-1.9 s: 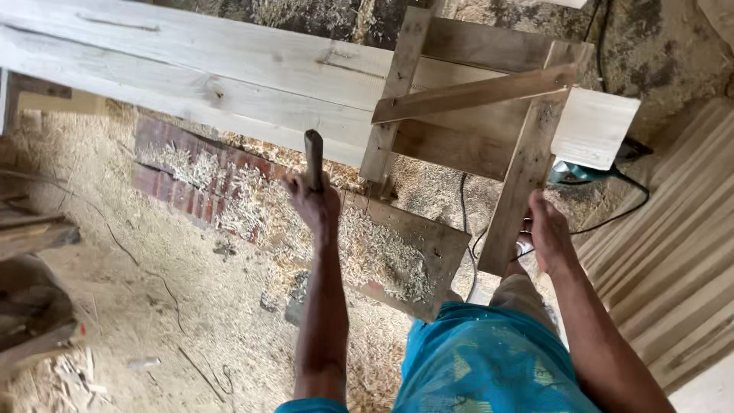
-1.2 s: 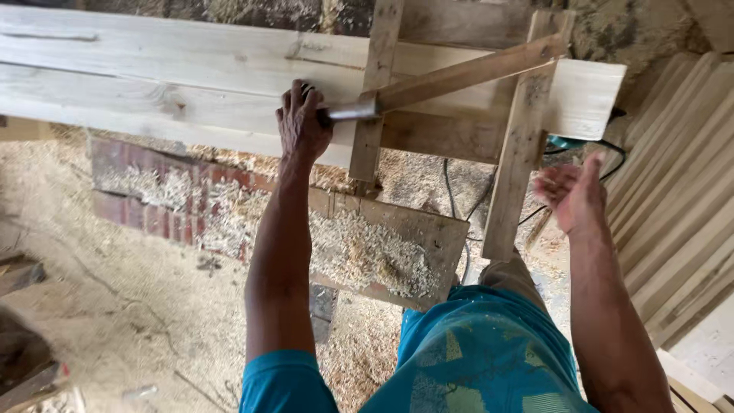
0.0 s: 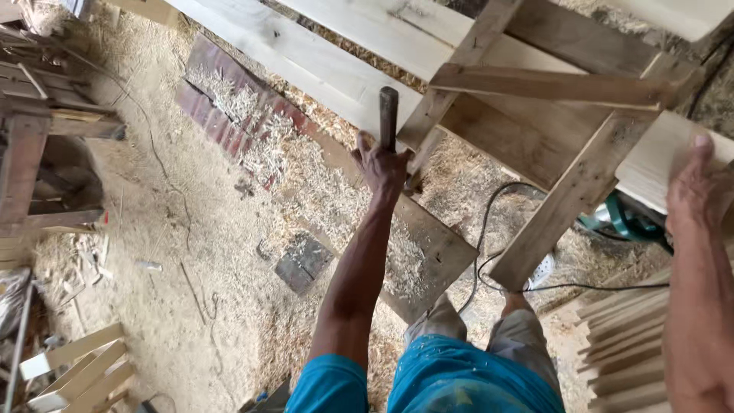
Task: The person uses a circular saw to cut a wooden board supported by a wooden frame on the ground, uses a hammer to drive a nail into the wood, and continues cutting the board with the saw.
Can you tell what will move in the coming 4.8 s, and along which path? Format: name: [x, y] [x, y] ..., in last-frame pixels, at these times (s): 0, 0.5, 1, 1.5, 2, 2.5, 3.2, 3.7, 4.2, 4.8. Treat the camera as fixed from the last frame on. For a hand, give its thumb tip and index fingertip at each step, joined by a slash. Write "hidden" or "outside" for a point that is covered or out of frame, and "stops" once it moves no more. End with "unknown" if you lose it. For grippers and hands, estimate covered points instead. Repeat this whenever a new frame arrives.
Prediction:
claw hammer: [388, 128] [307, 182] [317, 156] stops
wooden frame with diagonal brace: [548, 87] [548, 87] [548, 87] [547, 74] [543, 98] [564, 111] [579, 100] [581, 97] [587, 84] [611, 90]
long pale wooden board: [419, 34] [407, 47] [416, 22] [412, 29] [427, 41] [439, 42] [453, 22] [470, 35] [460, 36] [460, 36]
left hand: [407, 153]/[394, 149] [329, 171]/[301, 179] [403, 98]/[405, 97] [449, 108]/[434, 79] [456, 111]/[459, 77] [569, 98]/[575, 83] [588, 109]/[598, 76] [592, 106]/[595, 81] [604, 108]/[597, 64] [603, 124]/[603, 66]
right hand: [703, 139]/[712, 171] [701, 147]/[729, 169] [714, 133]/[731, 179] [682, 144]/[691, 161] [684, 140]/[677, 149] [725, 145]/[682, 172] outside/[696, 170] outside/[725, 196] [611, 221]/[598, 224] [610, 230]/[605, 235]

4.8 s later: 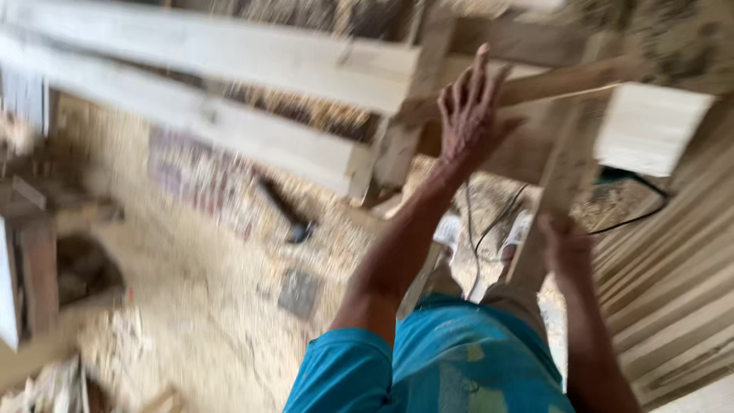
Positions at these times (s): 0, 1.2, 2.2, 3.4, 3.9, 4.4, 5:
claw hammer: [283, 210] [496, 283] [726, 229] [584, 138] [442, 118] [491, 15] [675, 142]
wooden frame with diagonal brace: [510, 92] [477, 101] [539, 71] [506, 80] [498, 91] [472, 91] [496, 84]
left hand: [509, 128]/[491, 79] [487, 266]/[497, 243] [517, 106]/[491, 75] [508, 116]/[503, 86] [504, 106]/[510, 86] [511, 120]/[508, 87] [491, 110]/[495, 100]
right hand: [548, 219]/[547, 221] [508, 267]/[475, 266] [699, 229]/[694, 244] [547, 150]/[560, 130] [432, 136]/[435, 108] [476, 25]/[493, 38] [648, 156]/[648, 178]

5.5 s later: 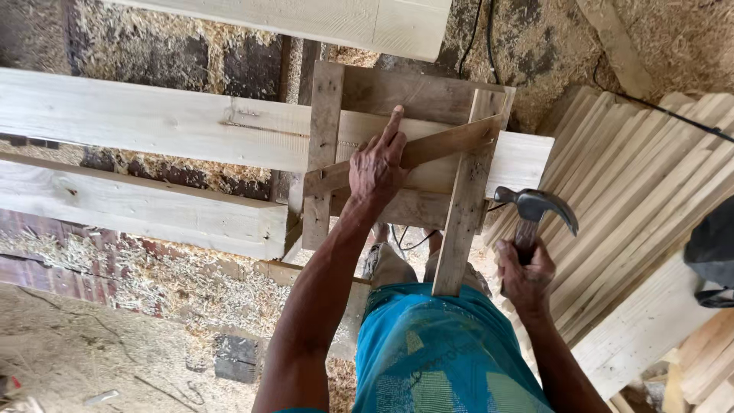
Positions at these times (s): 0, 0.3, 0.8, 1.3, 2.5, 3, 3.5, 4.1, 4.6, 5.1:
claw hammer: [526, 232] [524, 239] [597, 234] [552, 207] [440, 175] [317, 169] [340, 166] [541, 258] [551, 219] [545, 221]
wooden frame with diagonal brace: [406, 156] [397, 154] [400, 147] [395, 144] [389, 153] [388, 156] [390, 156] [400, 163] [395, 150] [388, 158]
left hand: [405, 161]/[396, 147] [405, 179]/[384, 149] [397, 200]/[384, 132] [392, 200]/[376, 135] [419, 217]/[392, 132] [408, 159]/[400, 129] [416, 178]/[398, 133] [423, 177]/[422, 123] [415, 169]/[422, 118] [413, 172]/[420, 122]
right hand: [501, 242]/[507, 246] [501, 250]/[503, 255] [583, 236]/[574, 245] [538, 212]/[526, 224] [423, 202]/[441, 188] [320, 185]/[326, 158] [342, 186]/[356, 159] [529, 260]/[520, 266] [543, 220]/[534, 235] [529, 227]/[533, 230]

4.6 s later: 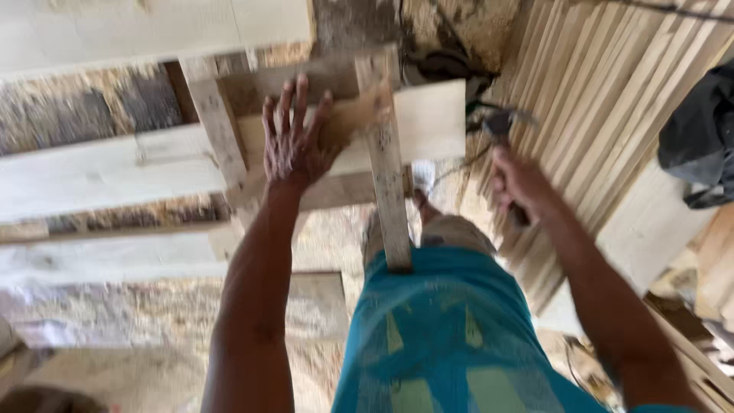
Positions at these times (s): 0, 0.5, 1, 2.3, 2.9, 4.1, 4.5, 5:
claw hammer: [502, 151] [486, 159] [407, 176] [339, 135] [401, 160] [207, 358] [177, 373] hidden
wooden frame with diagonal brace: [312, 138] [310, 148] [313, 153] [287, 146] [295, 133] [236, 193] [236, 193] [274, 75]
left hand: [347, 149]/[328, 96] [348, 152]/[329, 100] [350, 146]/[327, 94] [317, 348]/[316, 342] [329, 165]/[299, 138] [251, 294]/[235, 280] [232, 284]/[211, 277] [268, 91]/[228, 46]
right hand: [495, 155]/[491, 174] [482, 168]/[488, 169] [419, 182]/[422, 162] [377, 88]/[389, 75] [430, 148]/[440, 125] [378, 293]/[382, 281] [444, 275]/[448, 272] [425, 180]/[429, 174]

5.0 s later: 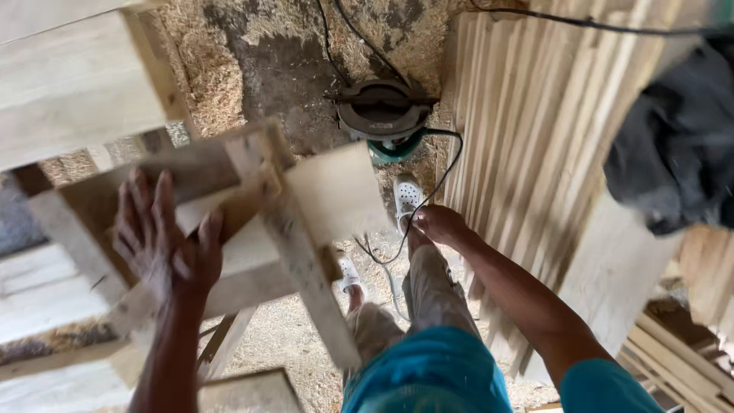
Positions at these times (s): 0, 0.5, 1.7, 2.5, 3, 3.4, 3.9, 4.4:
wooden frame with diagonal brace: [201, 241] [241, 142] [205, 312] [220, 293] [218, 283] [199, 299] [218, 281] [264, 235]
green circular saw: [385, 118] [403, 142] [597, 310] [458, 315] [461, 341] [437, 348] [434, 333] [431, 338]
left hand: [218, 213]/[165, 176] [241, 186]/[191, 144] [277, 204]/[215, 164] [260, 200]/[206, 164] [251, 188]/[196, 155] [244, 135]/[211, 114] [248, 139]/[222, 130] [250, 138]/[228, 126]
right hand: [417, 229]/[421, 220] [417, 182]/[404, 165] [657, 372]/[665, 351] outside/[484, 377] outside/[496, 393] outside/[474, 407] outside/[473, 411] outside/[468, 403]

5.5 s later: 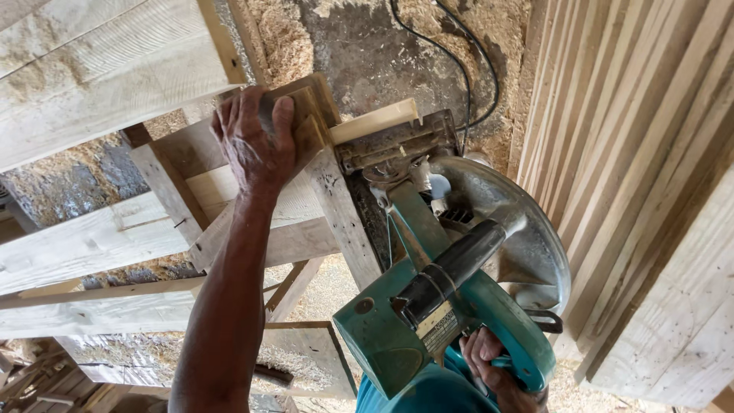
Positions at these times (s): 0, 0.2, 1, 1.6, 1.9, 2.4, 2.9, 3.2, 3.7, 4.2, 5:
wooden frame with diagonal brace: [258, 197] [250, 192] [233, 203] [235, 211] [229, 216] [230, 194] [234, 210] [253, 197] [257, 200] [246, 202] [250, 205]
green circular saw: [447, 275] [443, 270] [430, 242] [438, 274] [421, 247] [416, 219] [418, 229] [435, 217] [451, 270] [430, 231] [427, 216]
left hand: [285, 100]/[265, 91] [282, 100]/[261, 89] [279, 107]/[258, 96] [270, 94]/[262, 96] [264, 91]/[259, 99] [269, 89]/[263, 89] [273, 91]/[273, 96] [248, 78]/[258, 113] [250, 70]/[260, 111] stops
right hand: [490, 368]/[488, 346] [490, 362]/[486, 339] [468, 352]/[466, 331] [477, 370]/[471, 350] [465, 351]/[458, 328] [462, 328]/[457, 304] [468, 342]/[455, 316] [484, 327]/[473, 304] [491, 371]/[486, 356] [484, 341]/[475, 321] [488, 332]/[472, 310]

